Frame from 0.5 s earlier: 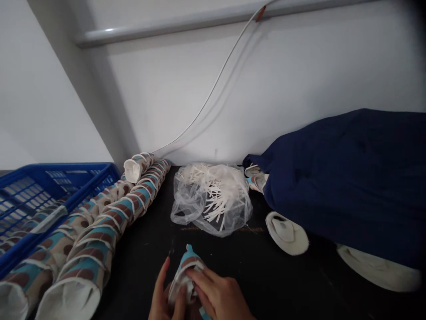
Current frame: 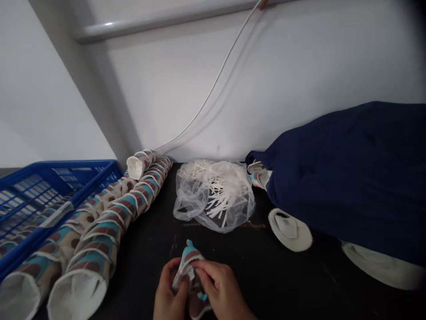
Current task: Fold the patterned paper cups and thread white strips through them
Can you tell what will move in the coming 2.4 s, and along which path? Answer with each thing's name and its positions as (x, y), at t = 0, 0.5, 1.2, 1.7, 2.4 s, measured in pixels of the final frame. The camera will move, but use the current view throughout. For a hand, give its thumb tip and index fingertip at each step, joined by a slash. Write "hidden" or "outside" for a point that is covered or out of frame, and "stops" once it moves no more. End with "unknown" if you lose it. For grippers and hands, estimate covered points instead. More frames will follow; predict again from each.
left hand: (187, 271)/(182, 261) (189, 276)/(186, 266) (191, 273)/(189, 269) (190, 271)/(187, 266) unknown
right hand: (197, 268)/(186, 267) (199, 268)/(187, 268) (196, 273)/(183, 270) (197, 278)/(183, 275) (218, 272)/(201, 266)

